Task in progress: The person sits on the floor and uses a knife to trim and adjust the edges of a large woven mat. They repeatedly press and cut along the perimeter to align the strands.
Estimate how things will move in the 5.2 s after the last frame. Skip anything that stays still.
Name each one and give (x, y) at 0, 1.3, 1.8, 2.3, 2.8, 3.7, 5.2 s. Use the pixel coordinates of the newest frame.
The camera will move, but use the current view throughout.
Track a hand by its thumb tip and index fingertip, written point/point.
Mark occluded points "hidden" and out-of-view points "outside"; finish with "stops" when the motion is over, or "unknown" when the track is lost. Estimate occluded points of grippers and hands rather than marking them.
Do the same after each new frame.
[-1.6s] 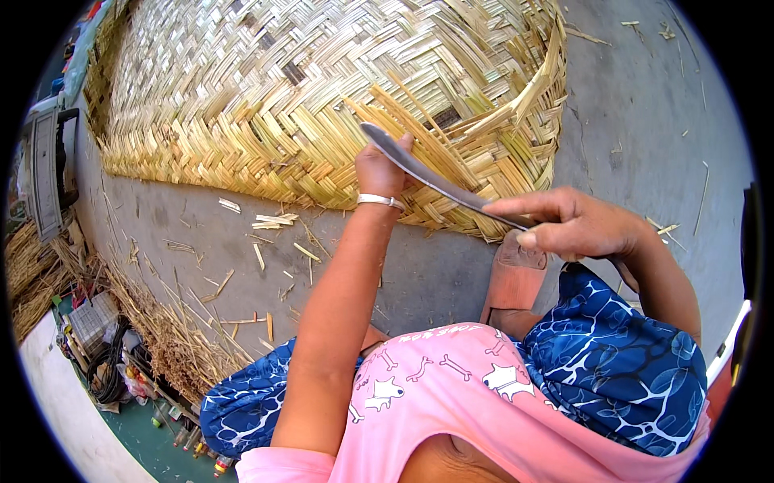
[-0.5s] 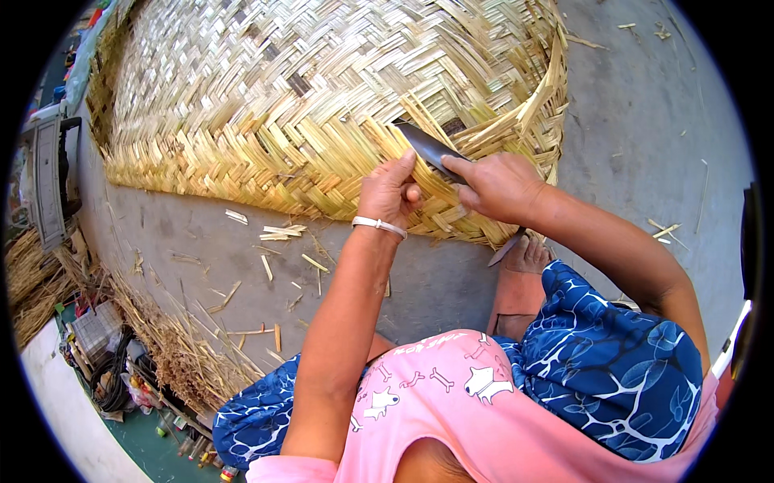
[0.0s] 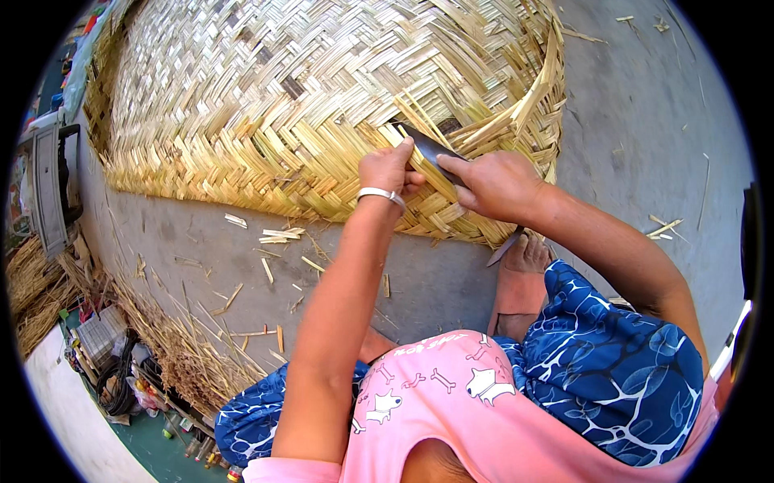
long curved metal knife: (455, 170) (514, 190) (492, 165) (495, 170) (496, 171) (494, 173) (485, 174)
left hand: (411, 139)/(410, 156) (440, 143)/(438, 139) (430, 159)/(422, 151) (405, 139)/(384, 122) (418, 154)/(418, 151) (431, 156)/(418, 157) (432, 135)/(433, 146)
right hand: (466, 187)/(447, 159) (556, 233)/(528, 201) (519, 204)/(500, 173) (529, 217)/(512, 181) (534, 219)/(515, 180) (531, 220)/(513, 182) (496, 197)/(477, 165)

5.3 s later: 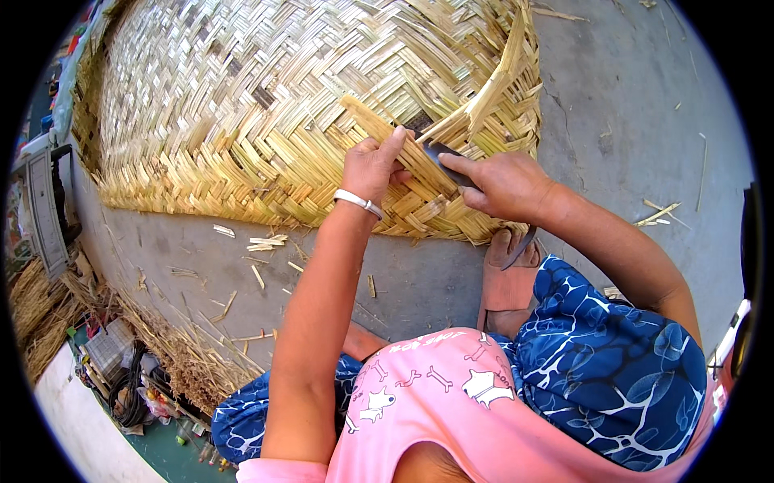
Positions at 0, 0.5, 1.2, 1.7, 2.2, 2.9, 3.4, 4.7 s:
long curved metal knife: (458, 169) (457, 168) (461, 170) (461, 170) (460, 171) (458, 167) (482, 160) (497, 197)
left hand: (402, 129)/(408, 137) (407, 139)/(418, 147) (415, 139)/(425, 148) (390, 140)/(411, 150) (399, 138)/(412, 150) (445, 208)/(430, 158) (445, 199)/(426, 148) (448, 241)/(433, 202)
right hand: (471, 191)/(448, 158) (472, 194)/(450, 158) (475, 195)/(448, 155) (473, 193)/(451, 156) (474, 195)/(451, 156) (475, 187)/(445, 154) (535, 194)/(504, 165) (540, 191)/(503, 176)

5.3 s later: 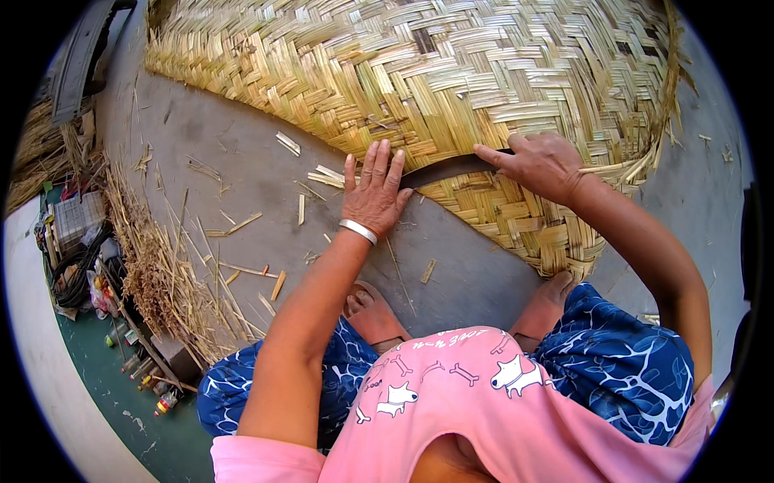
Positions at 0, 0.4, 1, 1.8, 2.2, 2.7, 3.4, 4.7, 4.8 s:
long curved metal knife: (469, 164) (423, 107) (379, 41) (537, 206) (575, 219) (713, 104) (619, 29) (617, 44) (612, 41)
left hand: (411, 195)/(402, 153) (361, 128)/(350, 90) (319, 60)/(290, 39) (356, 133)/(329, 113) (365, 118)/(336, 100) (662, 241)/(687, 212) (609, 188)/(610, 141) outside outside
right hand: (514, 167)/(484, 150) (457, 113)/(436, 91) (400, 47)/(403, 33) (548, 241)/(561, 211) (594, 266)/(614, 246) (710, 110)/(701, 126) (616, 35)/(623, 54) (612, 51)/(624, 69) (611, 53)/(624, 70)

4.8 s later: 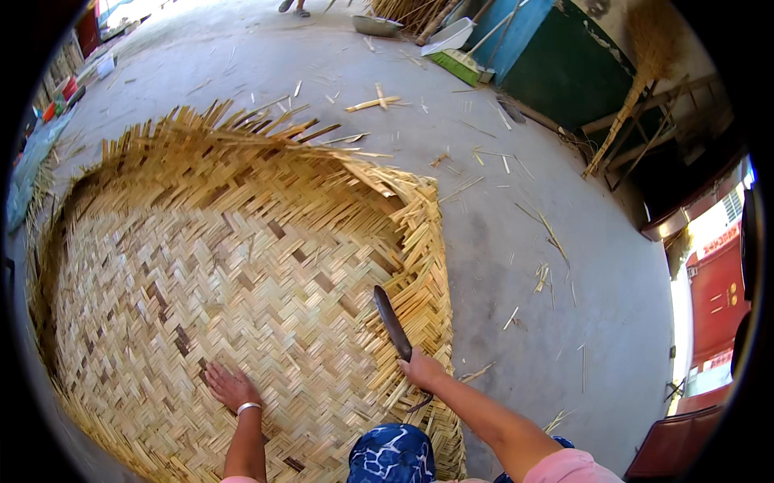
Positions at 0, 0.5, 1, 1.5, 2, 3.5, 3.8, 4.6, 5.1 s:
long curved metal knife: (400, 341) (413, 339) (412, 335) (347, 356) (426, 223) (268, 314) (247, 332) (248, 327) (245, 321)
left hand: (237, 370)/(214, 363) (248, 370)/(226, 363) (249, 372)/(225, 363) (253, 370)/(227, 361) (252, 370)/(229, 361) (247, 378)/(222, 366) (261, 379)/(236, 376) (320, 358)/(282, 367) (316, 354)/(278, 363)
right hand: (403, 362)/(418, 357) (410, 363)/(428, 356) (410, 358)/(429, 350) (366, 372)/(375, 369) (425, 236)/(419, 223) (294, 309)/(291, 301) (264, 312)/(250, 309) (267, 309)/(244, 305) (263, 306)/(241, 301)

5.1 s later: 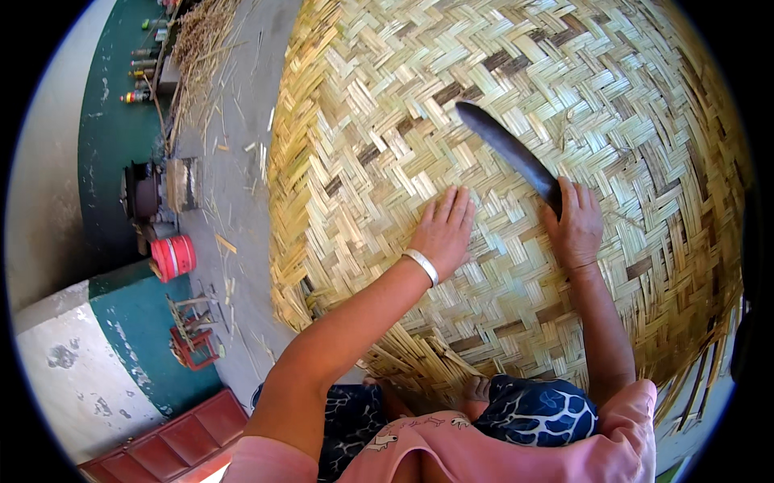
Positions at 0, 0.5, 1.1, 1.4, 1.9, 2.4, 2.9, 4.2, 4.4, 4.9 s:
long curved metal knife: (535, 173) (562, 151) (377, 297) (342, 341) (372, 326) stops
left hand: (470, 256)/(469, 202) (436, 244)/(436, 197) (334, 333)/(311, 317) (345, 325)/(322, 312) (348, 344)/(320, 323) (348, 341)/(323, 321) (335, 340)/(342, 335) (336, 326)/(344, 326) (323, 332)/(331, 329) (327, 317)/(326, 315)
right hand: (550, 206)/(564, 177) (569, 184)/(583, 161) (387, 329)/(401, 308) (351, 368)/(359, 349) (376, 345)/(384, 329) (369, 349)/(382, 333) (372, 343)/(384, 330) (379, 344)/(384, 331) stops

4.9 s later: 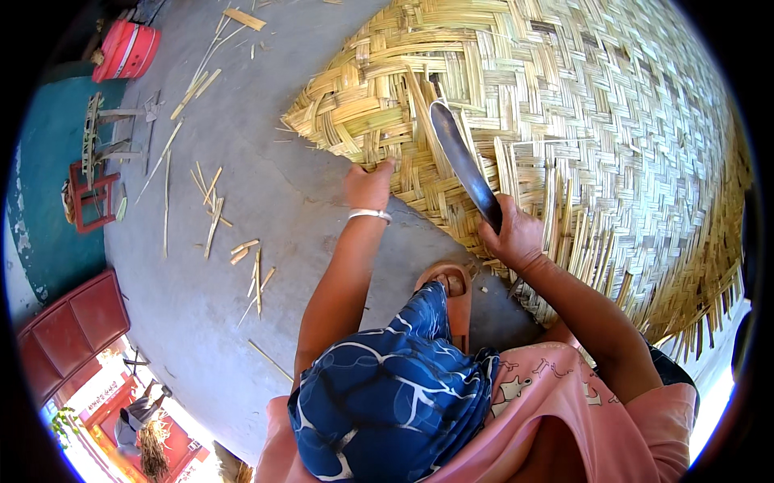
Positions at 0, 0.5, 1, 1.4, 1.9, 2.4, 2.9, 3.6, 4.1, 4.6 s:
long curved metal knife: (476, 187) (478, 183) (481, 184) (478, 187) (483, 180) (487, 178) (509, 171) (456, 90) (457, 95) (473, 98)
left hand: (389, 159)/(377, 159) (363, 148)/(370, 146) (367, 153)/(357, 160) (414, 184)/(387, 174) (414, 117)/(399, 118) (423, 112)/(412, 109) (429, 128)/(412, 117) (433, 142)/(428, 139) (440, 148)/(436, 135) (426, 184)/(419, 170)
right hand: (482, 220)/(497, 205) (484, 220)/(499, 203) (484, 216)/(499, 201) (481, 215)/(496, 199) (483, 212)/(502, 198) (485, 213)/(503, 198) (498, 203)/(510, 192) (444, 120)/(455, 111) (453, 129)/(458, 115) (456, 126)/(461, 119)

